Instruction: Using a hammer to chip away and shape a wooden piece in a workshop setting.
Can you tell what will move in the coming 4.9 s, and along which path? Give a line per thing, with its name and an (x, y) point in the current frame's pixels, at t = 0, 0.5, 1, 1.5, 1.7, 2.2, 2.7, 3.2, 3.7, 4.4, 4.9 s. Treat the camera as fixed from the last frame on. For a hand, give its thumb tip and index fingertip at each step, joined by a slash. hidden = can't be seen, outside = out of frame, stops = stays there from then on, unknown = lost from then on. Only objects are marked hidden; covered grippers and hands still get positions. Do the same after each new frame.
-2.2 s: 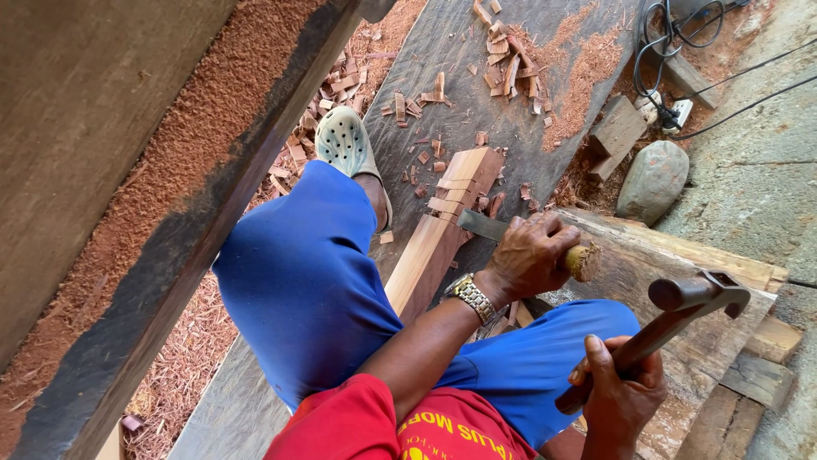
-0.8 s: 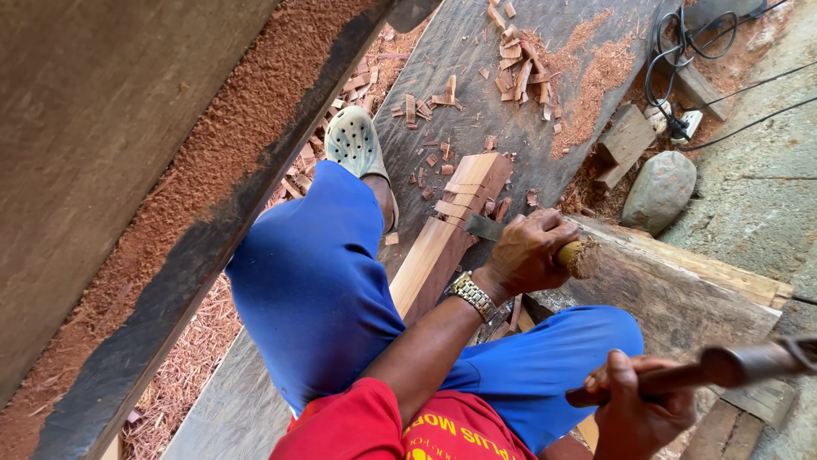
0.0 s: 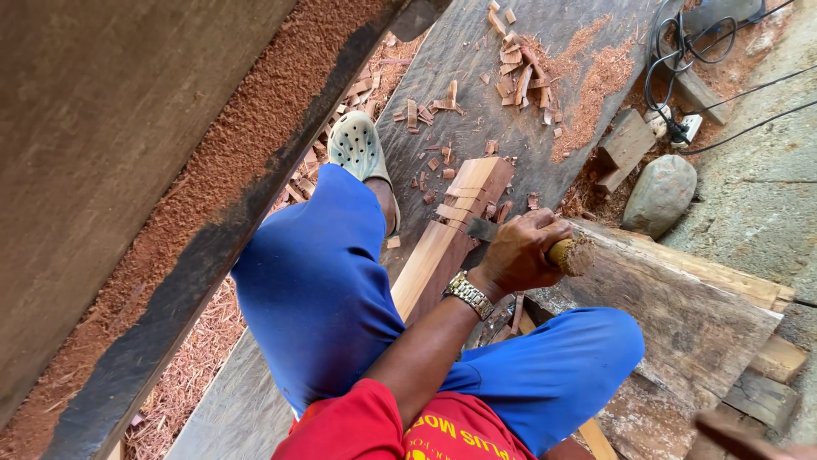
claw hammer: (629, 331) (599, 312) (581, 310) (565, 309) (583, 317) (650, 330) (663, 336) (765, 438) (599, 297) (583, 286) (599, 311)
wooden-handled chisel: (527, 244) (517, 246) (524, 243) (514, 242) (501, 202) (529, 243) (530, 239) (532, 231) (524, 227) (522, 223) (487, 180)
left hand: (569, 267)/(572, 233) (565, 265)/(561, 231) (571, 268)/(566, 229) (555, 265)/(555, 237) (533, 205)/(522, 183) (580, 272)/(578, 248) (579, 260)/(575, 238) (580, 245)/(579, 209) (575, 239)/(570, 205) (567, 243)/(566, 208) (532, 179)/(521, 163)

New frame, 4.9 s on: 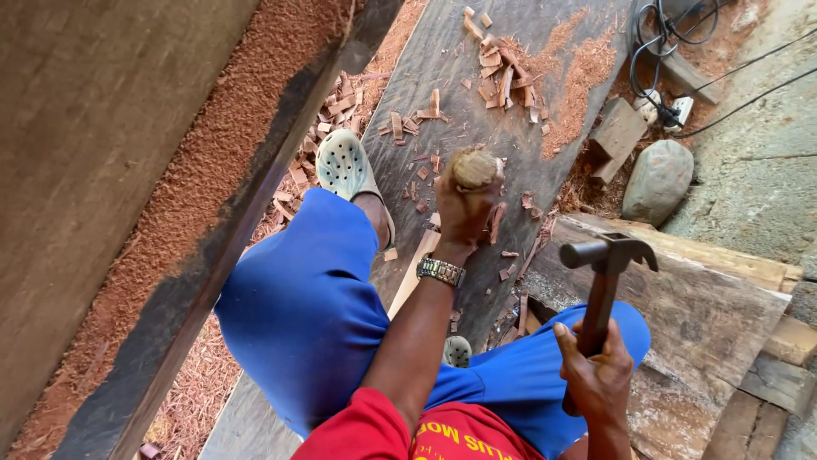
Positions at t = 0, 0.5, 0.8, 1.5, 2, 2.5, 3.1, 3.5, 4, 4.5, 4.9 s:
claw hammer: (600, 304) (651, 311) (648, 312) (746, 408) (601, 289) (721, 360) (566, 301) (602, 329) (599, 333) (596, 338) (592, 336)
wooden-handled chisel: (470, 185) (529, 236) (526, 233) (523, 222) (521, 222) (526, 220) (440, 174) (492, 181) (501, 205) (510, 211) (510, 211)
left hand: (514, 179)/(501, 164) (576, 262)/(579, 232) (571, 259)/(575, 229) (571, 241)/(570, 203) (568, 233)/(564, 201) (569, 236)/(567, 200) (479, 159)/(465, 143) (535, 188)/(507, 158) (541, 216)/(522, 208) (549, 222)/(532, 208) (548, 225)/(535, 208)
right hand: (558, 329)/(576, 329) (588, 329)/(611, 336) (584, 331)/(608, 338) (675, 362)/(661, 373) (567, 327)/(593, 317) (618, 320)/(624, 315) (534, 333)/(550, 331) (557, 350)/(576, 348) (561, 359)/(582, 359) stops

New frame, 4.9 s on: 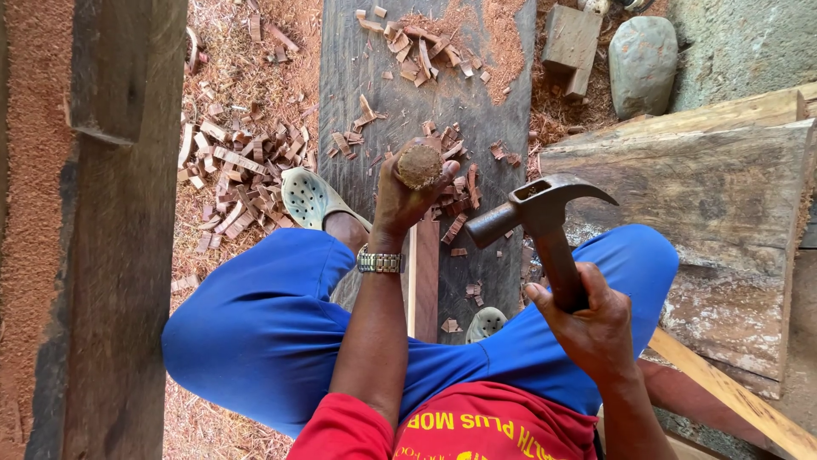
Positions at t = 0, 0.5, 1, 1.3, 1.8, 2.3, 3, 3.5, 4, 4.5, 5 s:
claw hammer: (553, 249) (542, 262) (544, 267) (543, 266) (543, 264) (540, 264) (524, 259) (486, 240) (609, 275) (493, 242) (538, 249)
wooden-handled chisel: (417, 172) (421, 196) (417, 202) (417, 202) (419, 202) (426, 203) (435, 205) (433, 207) (450, 208) (433, 207) (413, 201)
left hand: (457, 166)/(441, 158) (460, 195)/(441, 188) (456, 196)/(440, 193) (456, 196)/(439, 194) (457, 198)/(440, 194) (463, 202)/(442, 192) (467, 213)/(451, 195) (470, 219)/(462, 194) (476, 217)/(467, 185) (468, 221)/(461, 187) (451, 199)/(436, 199)
right hand: (532, 290)/(556, 281) (524, 299)/(549, 288) (525, 303)/(551, 291) (525, 303)/(551, 291) (525, 304)/(551, 290) (523, 303)/(551, 289) (514, 295)/(542, 280) (495, 285)/(517, 268) (541, 279)/(550, 283) (499, 284)/(520, 264) (516, 287)/(539, 274)

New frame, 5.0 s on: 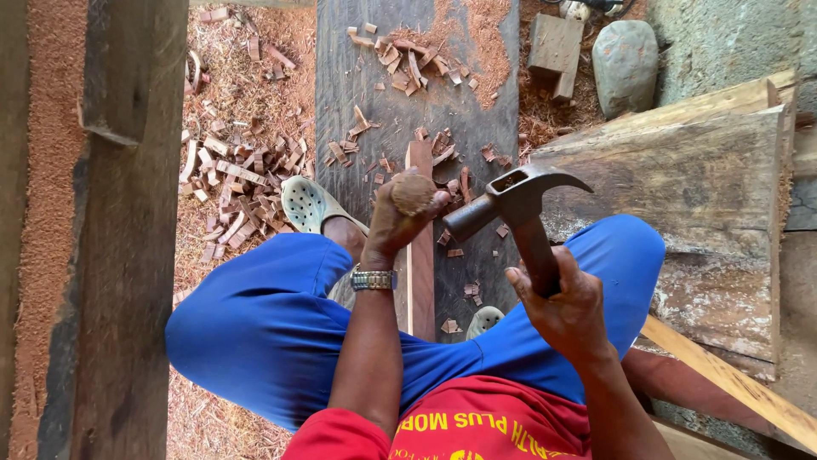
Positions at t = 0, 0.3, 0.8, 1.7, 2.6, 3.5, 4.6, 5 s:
claw hammer: (530, 236) (535, 240) (533, 240) (530, 242) (527, 243) (526, 244) (516, 234) (494, 218)
wooden-handled chisel: (410, 198) (392, 192) (410, 196) (414, 197) (416, 196) (423, 178) (435, 189) (434, 186)
left hand: (447, 194)/(432, 195) (436, 182)/(427, 185) (447, 188)/(432, 188) (450, 187)/(434, 188) (452, 188)/(434, 188) (453, 175)/(440, 175) (451, 183)/(446, 167) (472, 194)/(462, 168)
right hand: (510, 274)/(532, 260) (513, 276)/(535, 261) (511, 276)/(534, 261) (510, 278)/(534, 262) (510, 279)/(534, 262) (512, 279)/(535, 266) (500, 263)/(523, 249) (492, 263)/(509, 253)

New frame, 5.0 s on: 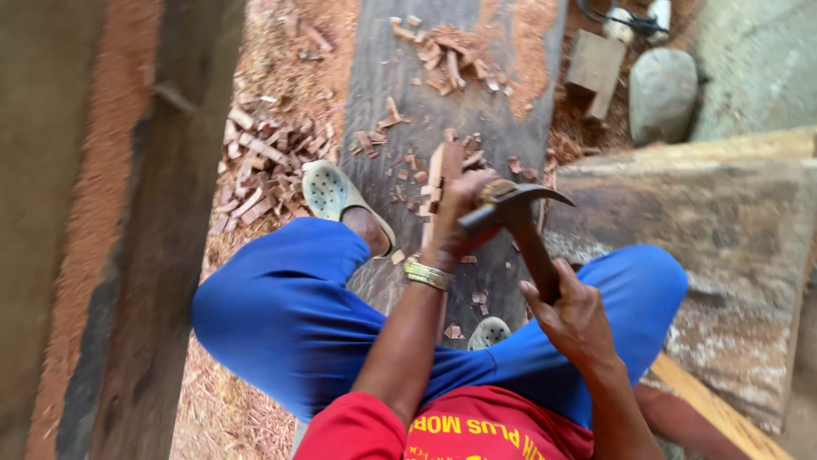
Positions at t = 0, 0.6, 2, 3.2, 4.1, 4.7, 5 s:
claw hammer: (529, 240) (610, 244) (559, 235) (557, 263) (604, 258) stops
wooden-handled chisel: (472, 199) (477, 195) (473, 195) (422, 175) (487, 201) (486, 196) (489, 187)
left hand: (510, 214)/(505, 186) (526, 195)/(510, 170) (520, 200)/(505, 166) (427, 157)/(436, 155) (526, 204)/(528, 194) (524, 193)/(529, 181) (528, 184)/(529, 167)
right hand: (520, 286)/(538, 278) (567, 271)/(587, 257) (540, 282)/(554, 269) (531, 302)/(547, 291) (556, 290)/(573, 286) stops

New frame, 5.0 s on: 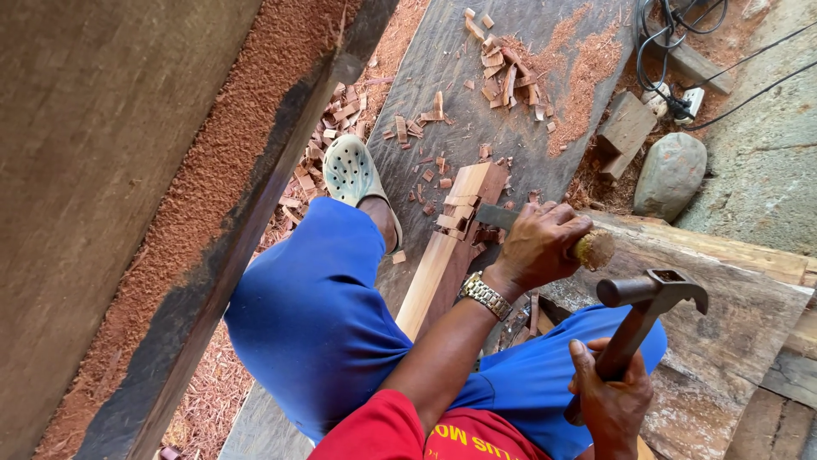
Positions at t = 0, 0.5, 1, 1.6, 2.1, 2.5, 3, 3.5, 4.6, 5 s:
claw hammer: (632, 330) (654, 321) (630, 302) (597, 291) (756, 414) (591, 294) (594, 310) (639, 326) (679, 351) (636, 310)
wooden-handled chisel: (540, 231) (542, 229) (538, 228) (534, 227) (530, 226) (530, 229) (509, 209) (540, 245) (540, 229) (532, 227)
left hand: (580, 243)/(588, 228) (589, 244)/(591, 216) (588, 242)/(588, 214) (581, 247)/(581, 216) (574, 242)/(572, 211) (576, 243)/(574, 215) (554, 221)/(546, 199) (579, 265)/(586, 248) (587, 249)/(589, 220) (582, 238)/(582, 209)
right hand: (575, 345)/(593, 345) (591, 335)/(608, 333) (585, 334)/(603, 332) (564, 321)/(575, 318) (706, 378)/(703, 388) (557, 323)/(563, 321) (553, 338)/(569, 335) (582, 340)/(599, 340) (612, 332)/(633, 331) (589, 340)/(607, 335)

